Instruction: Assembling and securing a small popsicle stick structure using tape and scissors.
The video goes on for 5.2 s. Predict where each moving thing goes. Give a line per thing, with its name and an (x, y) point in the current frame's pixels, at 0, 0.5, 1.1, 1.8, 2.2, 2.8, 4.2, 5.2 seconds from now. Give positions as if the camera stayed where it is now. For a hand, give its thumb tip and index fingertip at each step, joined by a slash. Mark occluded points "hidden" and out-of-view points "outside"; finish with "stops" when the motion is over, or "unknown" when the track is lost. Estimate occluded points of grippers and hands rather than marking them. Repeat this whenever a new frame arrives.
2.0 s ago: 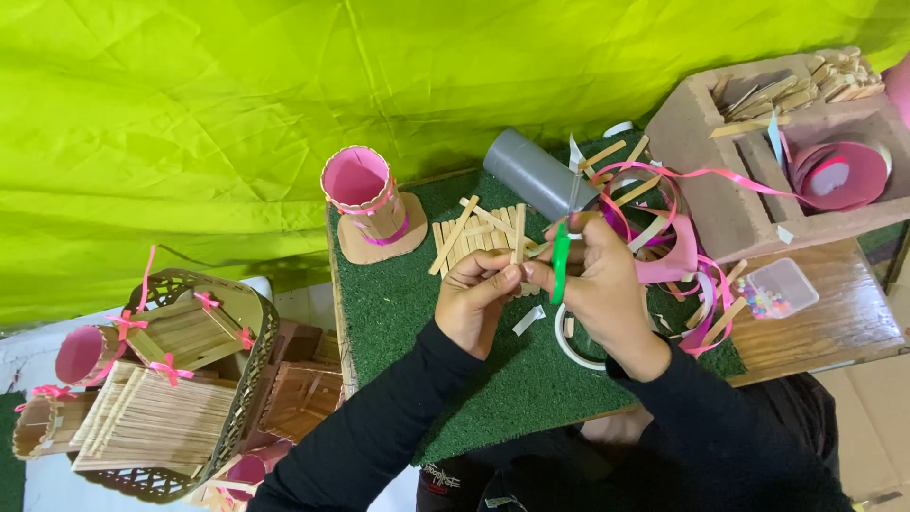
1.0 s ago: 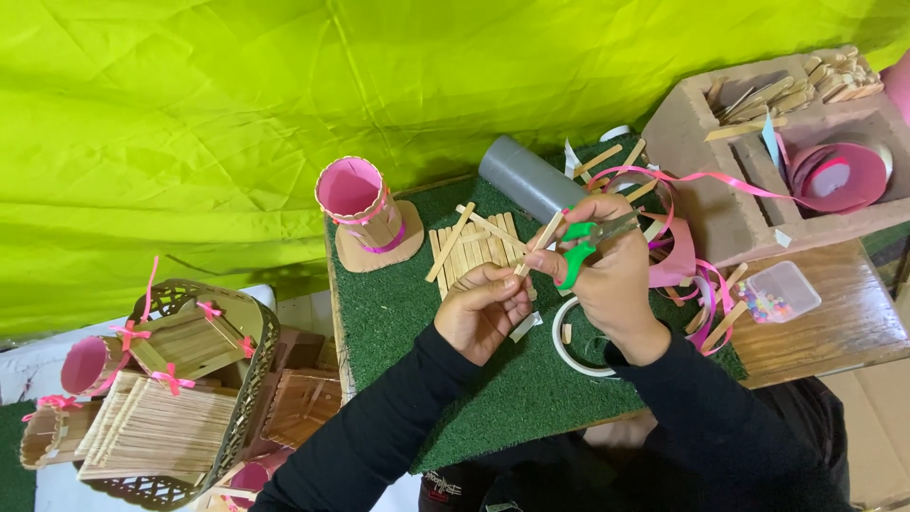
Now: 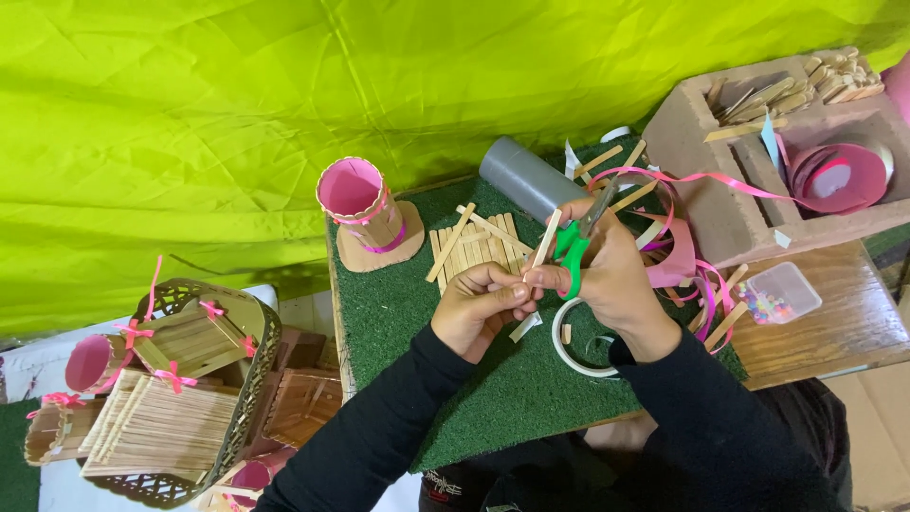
green-handled scissors: (583, 233) (608, 317) (611, 274) (625, 258) (617, 259) (610, 288) (629, 339) (608, 307)
wooden popsicle stick piece: (543, 247) (556, 270) (575, 279) (577, 264) (572, 274) (567, 273) (614, 279) (467, 280)
left hand: (525, 288)/(522, 285) (527, 310)/(525, 304) (547, 295)/(542, 310) (546, 301)/(544, 278) (550, 323)/(546, 302) (539, 310)/(535, 291) (579, 306)/(579, 292) (459, 293)/(456, 278)
right hand: (534, 278)/(557, 218) (609, 379)/(595, 298) (550, 299)/(575, 272) (556, 280)/(584, 252) (561, 298)/(571, 263) (558, 322)/(578, 282) (609, 378)/(620, 357) (645, 327)/(628, 299)

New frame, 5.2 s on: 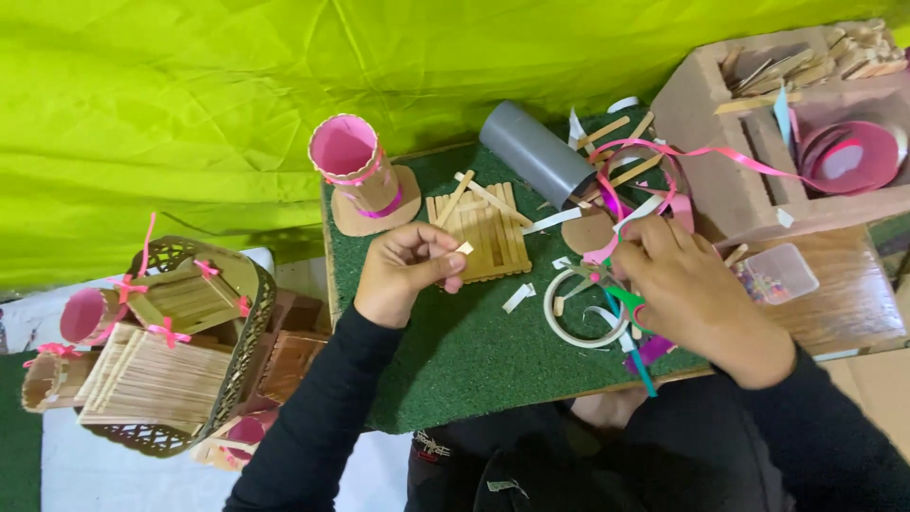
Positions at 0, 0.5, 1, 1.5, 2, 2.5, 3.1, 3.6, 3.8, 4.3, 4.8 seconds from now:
green-handled scissors: (609, 282) (589, 267) (588, 243) stops
wooden popsicle stick piece: (464, 250) (465, 263) (479, 285) (485, 273) (481, 268) (493, 247) (530, 227) (476, 240) (463, 238) (480, 252) (532, 270)
white tape roll: (586, 307) (586, 307) (586, 307) (586, 307) (586, 307) (586, 307) (586, 307) (586, 307) (580, 298) (598, 313) (583, 275)
left hand: (455, 264)/(452, 248) (454, 268)/(454, 266) (476, 293)/(471, 280) (479, 291)/(472, 260) (478, 284)/(466, 255) (496, 254)/(477, 230) (529, 235)/(523, 216) (474, 243)/(473, 231) (461, 239)/(459, 228) (473, 255)/(482, 244) (533, 268)/(535, 259)
right hand: (645, 303)/(630, 273) (623, 301)/(618, 276) (488, 287)/(484, 276) (497, 278)/(509, 247) (494, 273)/(510, 246) (509, 254)/(533, 222) (541, 239)/(583, 213) (545, 284)/(553, 286) (571, 330)/(574, 321) (637, 322)/(622, 314) (622, 258)/(607, 240)

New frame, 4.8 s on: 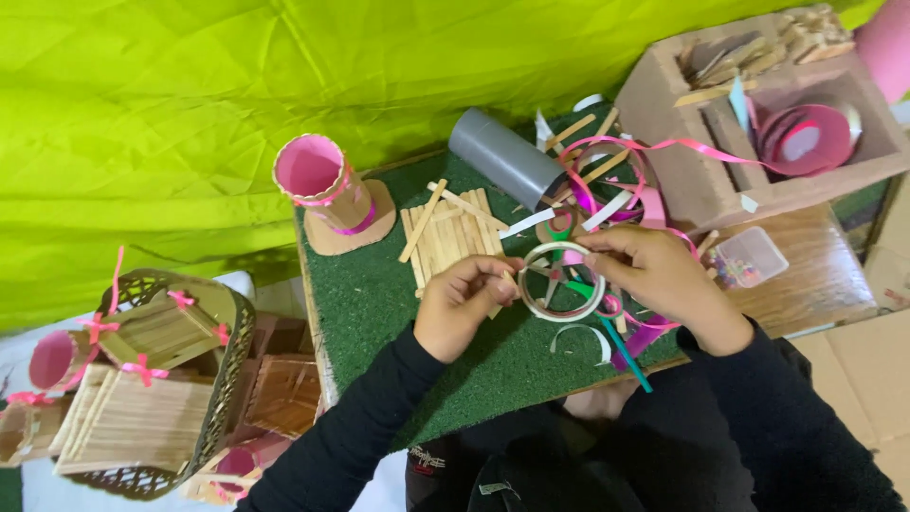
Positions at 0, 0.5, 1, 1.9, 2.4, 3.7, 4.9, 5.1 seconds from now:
green-handled scissors: (560, 263) (560, 263) (560, 263) (555, 269) (591, 267) (561, 296) (647, 273) (648, 270)
wooden popsicle stick piece: (509, 282) (555, 301) (504, 310) (478, 296) (482, 309) (496, 313) (561, 286) (553, 298)
white tape roll: (560, 282) (580, 282) (529, 266) (490, 237) (485, 241) (502, 252) (594, 274) (590, 278)
left hand: (510, 281)/(511, 271) (554, 316)/(554, 308) (513, 321)/(513, 311) (480, 299)/(481, 290) (481, 318)/(480, 304) (495, 327)/(495, 311) (562, 284)/(564, 277) (552, 295)/(554, 293)
right hand: (596, 264)/(581, 246) (605, 284)/(582, 263) (603, 304)/(607, 292) (606, 276)/(559, 242) (627, 288)/(612, 241) (585, 342)/(579, 286) (636, 300)/(642, 254) (634, 296)/(641, 251)

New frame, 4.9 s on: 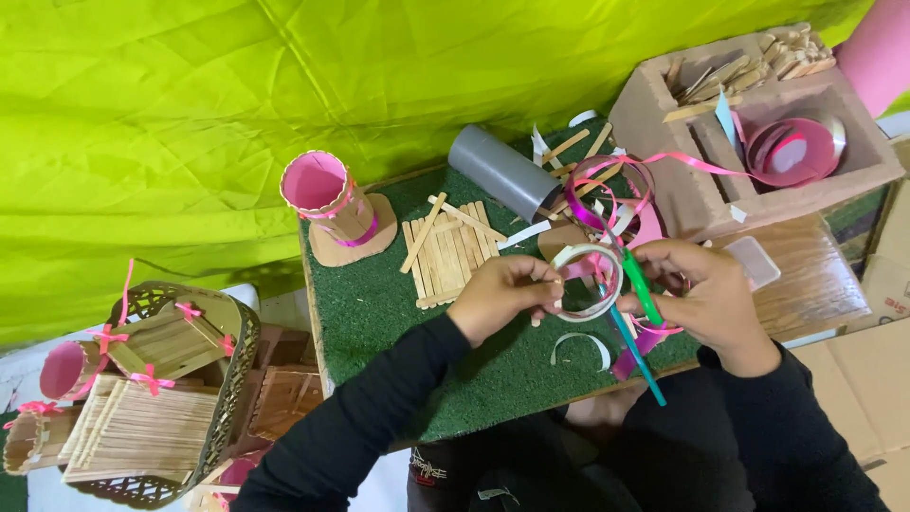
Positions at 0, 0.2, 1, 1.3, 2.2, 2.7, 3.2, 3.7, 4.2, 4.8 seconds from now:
green-handled scissors: (636, 280) (635, 278) (607, 308) (589, 315) (583, 353) (619, 340) (575, 295) (570, 283) (564, 267) (576, 266)
wooden popsicle stick piece: (556, 296) (548, 307) (528, 300) (520, 297) (532, 315) (533, 318) (531, 314) (533, 305) (533, 311) (524, 310)
white tape roll: (584, 282) (585, 287) (575, 284) (558, 286) stops
left hand: (556, 294)/(559, 287) (547, 304)/(550, 303) (523, 300)/(526, 286) (515, 295)/(521, 282) (533, 321)/(538, 305) (525, 325)/(522, 321) (535, 321)/(529, 311) (539, 322)/(532, 304) (531, 323)/(527, 303) (518, 316)/(520, 290)
right hand: (628, 307)/(633, 263) (627, 304)/(632, 261) (608, 340)/(615, 295) (611, 336)/(601, 302) (597, 403)/(581, 359) (653, 400)/(596, 359) (539, 319)/(555, 278) (541, 305)/(553, 268) (535, 307)/(545, 260) (543, 304)/(559, 255)

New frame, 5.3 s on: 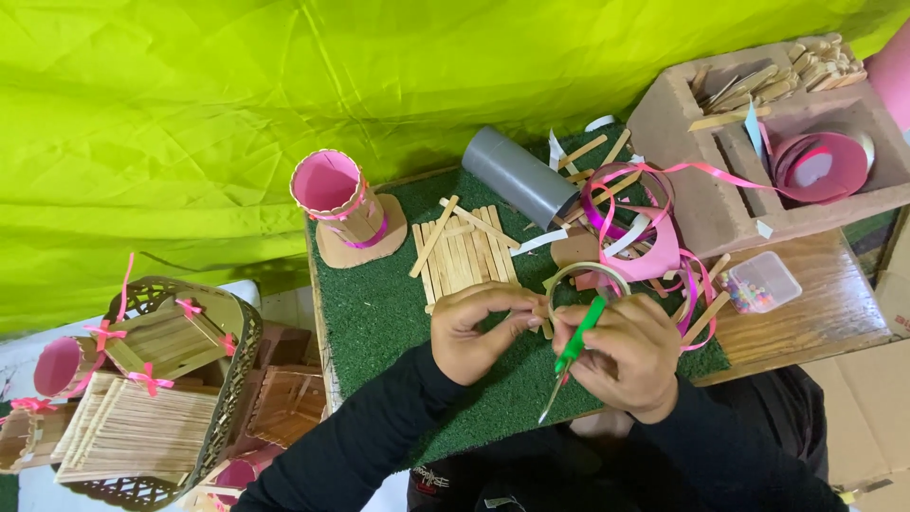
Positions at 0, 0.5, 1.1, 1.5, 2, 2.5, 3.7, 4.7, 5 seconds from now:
green-handled scissors: (572, 353) (565, 360) (570, 361) (584, 367) (593, 371) (550, 266) (518, 221) (563, 195) (572, 201)
wooden popsicle stick piece: (546, 324) (547, 322) (545, 322) (548, 329) (539, 321) (501, 268) (484, 260) (478, 247) (482, 250)
left hand: (546, 322)/(539, 305) (545, 320)/(542, 312) (534, 330)/(538, 317) (539, 335)/(541, 325) (533, 325)/(532, 315) (504, 275)/(492, 257) (484, 260)/(479, 251) (467, 252)/(466, 243) (470, 251)/(470, 244)
right hand: (556, 327)/(579, 337) (553, 328)/(575, 353) (551, 329)/(583, 335) (554, 340)/(585, 320) (556, 351)/(586, 308) (525, 275)/(547, 185) (499, 267)/(497, 178) (599, 227)/(591, 169) (595, 242)/(591, 227)

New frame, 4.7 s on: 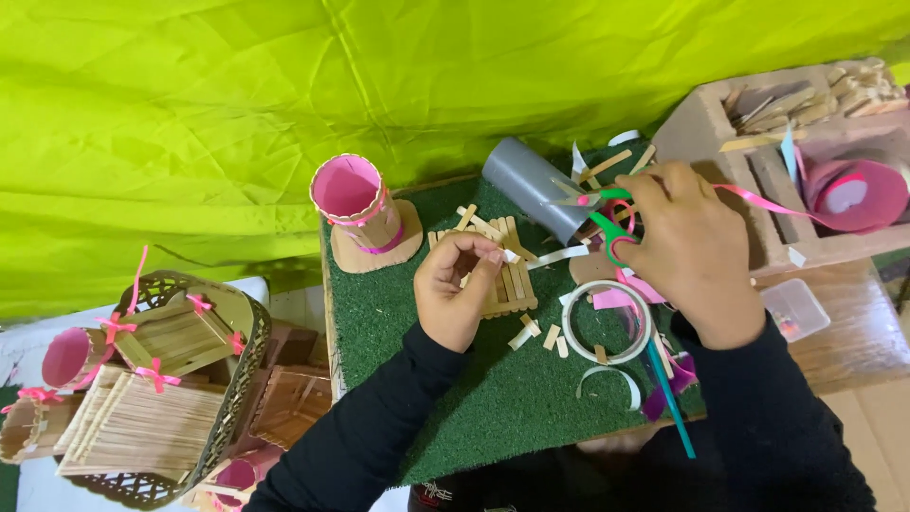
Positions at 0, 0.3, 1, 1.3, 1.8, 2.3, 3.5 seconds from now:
green-handled scissors: (597, 208) (603, 214) (618, 209) stops
wooden popsicle stick piece: (506, 256) (509, 260) (518, 276) (513, 277) (520, 277) (527, 278) hidden
left hand: (495, 260)/(494, 251) (497, 259)/(497, 252) (521, 278)/(508, 255) (517, 276)/(506, 255) (519, 280)/(503, 257) (521, 275)/(497, 259) (520, 286)/(501, 262)
right hand: (629, 242)/(624, 183) (621, 257)/(619, 241) (540, 274)/(532, 280) (537, 280)/(525, 279) (537, 278)/(519, 276) (544, 258)/(553, 268) (538, 291)/(541, 295)

